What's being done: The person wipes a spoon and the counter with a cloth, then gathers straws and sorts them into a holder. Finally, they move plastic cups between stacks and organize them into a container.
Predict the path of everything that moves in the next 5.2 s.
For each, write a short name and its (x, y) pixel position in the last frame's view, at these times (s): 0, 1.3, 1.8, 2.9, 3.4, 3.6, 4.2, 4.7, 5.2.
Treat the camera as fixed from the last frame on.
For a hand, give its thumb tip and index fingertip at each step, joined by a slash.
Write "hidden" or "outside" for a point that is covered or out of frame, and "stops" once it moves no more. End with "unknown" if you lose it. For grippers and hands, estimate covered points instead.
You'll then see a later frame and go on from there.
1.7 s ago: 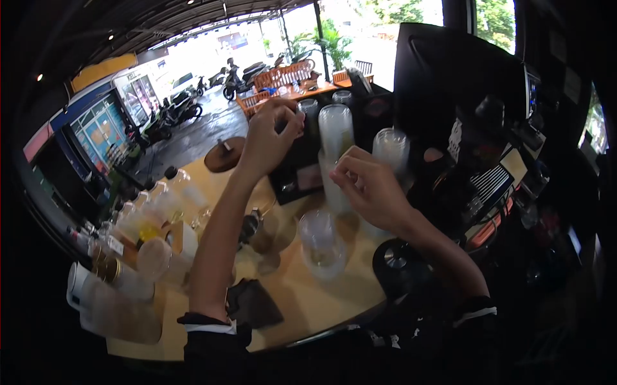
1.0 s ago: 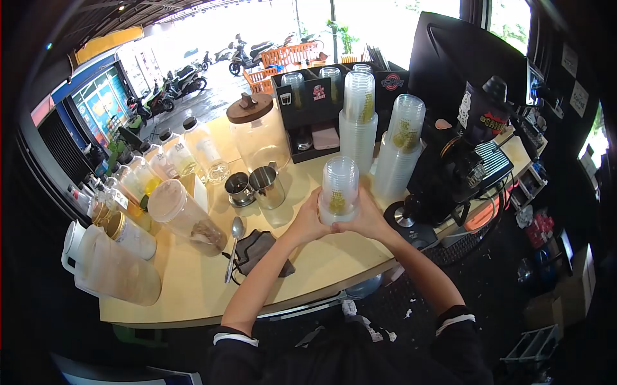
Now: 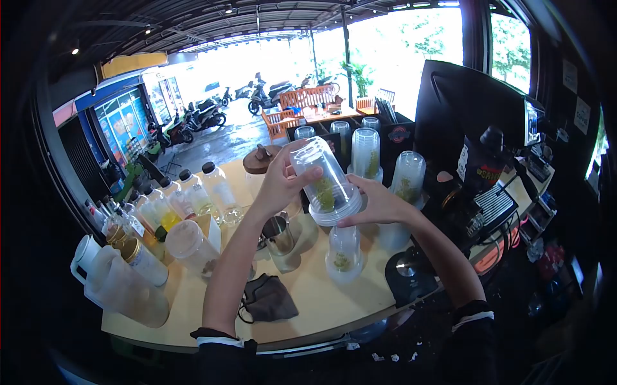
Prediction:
short stack of clear printed plastic cups: (325, 181) (303, 125) (305, 131) stops
short stack of clear printed plastic cups: (344, 253) (344, 253) (344, 253) (347, 247) (347, 234) (348, 211) (322, 177) (325, 165) (333, 96)
left hand: (320, 168)/(305, 137) (312, 128)/(295, 112) (311, 136)/(295, 114) (348, 282)/(338, 238) (349, 279)/(335, 237) (340, 274)/(328, 225) (306, 164)/(293, 145) (319, 153)/(304, 139) (339, 89)/(318, 71)
right hand: (341, 225)/(337, 181) (354, 203)/(349, 179) (354, 213)/(349, 188) (341, 278)/(354, 243) (342, 268)/(353, 233) (345, 251)/(356, 215) (351, 202)/(351, 191) (353, 183)/(350, 187) (371, 144)/(373, 127)

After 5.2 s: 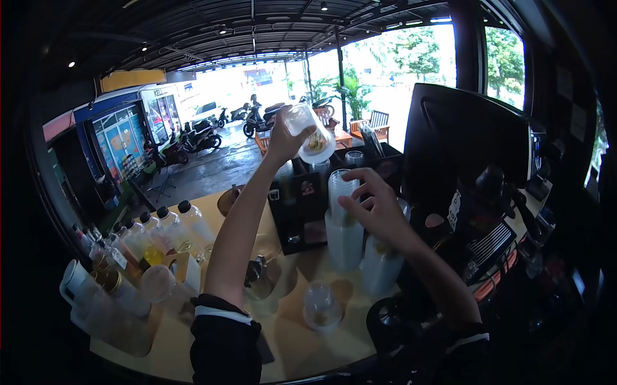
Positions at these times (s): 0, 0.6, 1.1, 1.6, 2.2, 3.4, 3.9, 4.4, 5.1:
short stack of clear printed plastic cups: (308, 133) (317, 151) (320, 159) stops
short stack of clear printed plastic cups: (322, 307) (322, 307) (322, 307) (322, 307) (322, 307) (296, 277) (296, 275) (292, 248) (352, 132)
left hand: (314, 125)/(292, 105) (326, 154)/(311, 132) (325, 168)/(314, 146) (325, 168)/(310, 141) (293, 275)/(289, 240) (277, 280)/(272, 265) (282, 277)/(277, 264) (302, 256)/(263, 215) (313, 182)/(286, 157)
right hand: (342, 198)/(346, 176) (343, 204)/(345, 185) (344, 203)/(347, 187) (347, 211)/(350, 196) (322, 296)/(336, 263) (326, 288)/(320, 283) (326, 291)/(320, 287) (297, 268)/(313, 220) (343, 121)/(355, 96)

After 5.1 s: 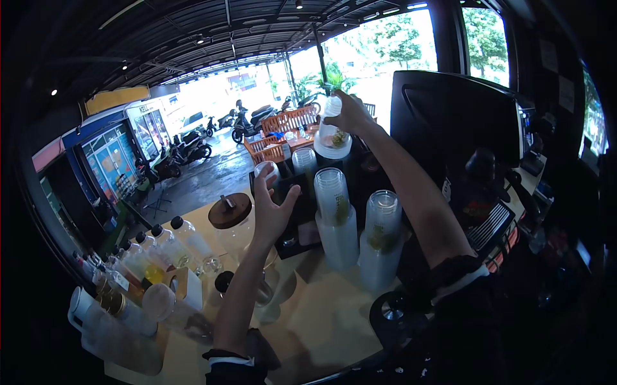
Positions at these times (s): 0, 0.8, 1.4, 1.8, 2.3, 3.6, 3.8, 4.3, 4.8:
short stack of clear printed plastic cups: (334, 129) (340, 145) (339, 148) (338, 147) hidden (337, 152) stops
short stack of clear printed plastic cups: (333, 196) (333, 196) (333, 196) (333, 196) (333, 196) (279, 235) (261, 223) (205, 229) (209, 194)
tall stack of clear printed plastic cups: (339, 245) (339, 245) (339, 245) (339, 245) (340, 245) (302, 297) stops
left hand: (297, 185)/(268, 162) (307, 199)/(297, 170) (307, 198)/(297, 171) (313, 209)/(297, 184) (351, 238)/(325, 208) (301, 299)/(282, 261) (259, 272)/(241, 229) (176, 234)/(170, 213) (196, 199)/(163, 177)
right hand: (323, 119)/(333, 92) (328, 148)/(336, 125) (330, 162)/(339, 140) (330, 153)/(344, 140) (320, 160)/(322, 140) (281, 285)/(289, 236) (272, 270)/(283, 211) (240, 241)/(243, 219) (251, 203)/(252, 193)

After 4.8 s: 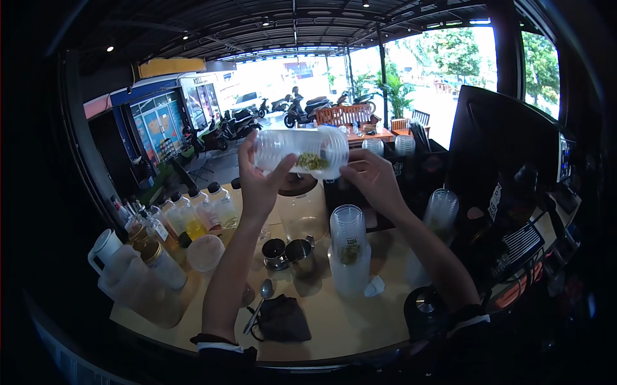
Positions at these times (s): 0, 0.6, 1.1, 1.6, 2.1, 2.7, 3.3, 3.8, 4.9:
short stack of clear printed plastic cups: (302, 153) (332, 134) (335, 152) stops
short stack of clear printed plastic cups: (348, 237) (348, 237) (348, 237) (348, 237) (348, 237) (350, 238) (349, 237) (338, 183) (307, 231)
left hand: (292, 154)/(257, 129) (335, 128)/(315, 103) (343, 153)/(327, 131) (339, 149)/(314, 126) (339, 275)/(325, 229) (355, 279)/(329, 230) (354, 280)/(323, 229) (308, 234)/(292, 196) (282, 245)/(268, 214)
right hand: (341, 169)/(342, 161) (365, 171)/(370, 154) (362, 185)/(365, 169) (365, 203)/(370, 185) (348, 278)/(357, 227) (347, 274)/(358, 232) (346, 272)/(359, 232) (347, 231)/(353, 180) (349, 228)/(337, 232)

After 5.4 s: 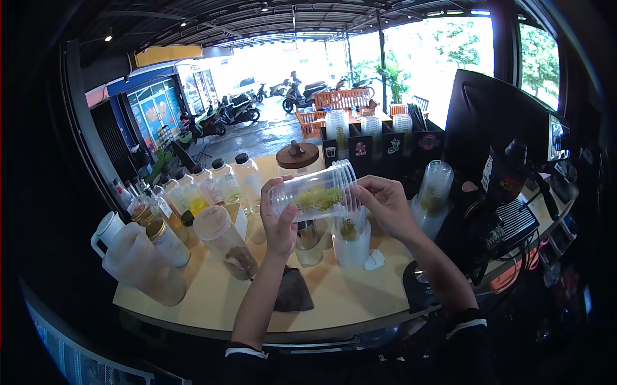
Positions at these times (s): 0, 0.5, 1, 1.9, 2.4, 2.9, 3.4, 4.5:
short stack of clear printed plastic cups: (315, 193) (321, 186) (340, 135) (369, 113) (371, 122) stops
left hand: (294, 204)/(279, 177) (303, 189)/(288, 168) (346, 130)/(296, 97) (351, 143)/(339, 122) (346, 151)/(336, 135) (346, 151)/(337, 136) (348, 144)/(336, 125) (354, 254)/(333, 209)
right hand: (354, 187)/(345, 190) (359, 188)/(351, 188) (363, 154)/(374, 108) (361, 111)/(365, 85) (364, 121)/(368, 98) (367, 131)/(368, 106) (364, 124)/(366, 100) (345, 248)/(359, 200)

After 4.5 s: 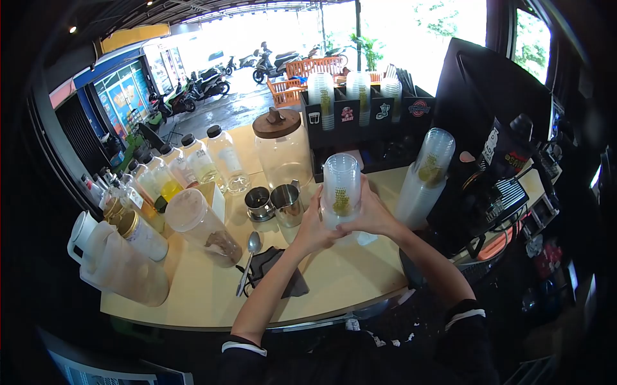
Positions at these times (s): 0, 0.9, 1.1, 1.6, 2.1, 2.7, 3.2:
short stack of clear printed plastic cups: (341, 190) (314, 147) (317, 136) (333, 122) (369, 71) (391, 69) (392, 80)
left hand: (349, 231)/(322, 182) (291, 144)/(274, 115) (295, 134)/(279, 115) (327, 113)/(297, 97) (393, 83)/(358, 30) (362, 124)/(357, 97) (361, 130)/(359, 98)
right hand: (340, 225)/(352, 170) (358, 160)/(359, 124) (367, 141)/(367, 123) (376, 147)/(385, 126) (366, 75)/(366, 37) (386, 62)/(386, 40) (389, 72)/(387, 53)

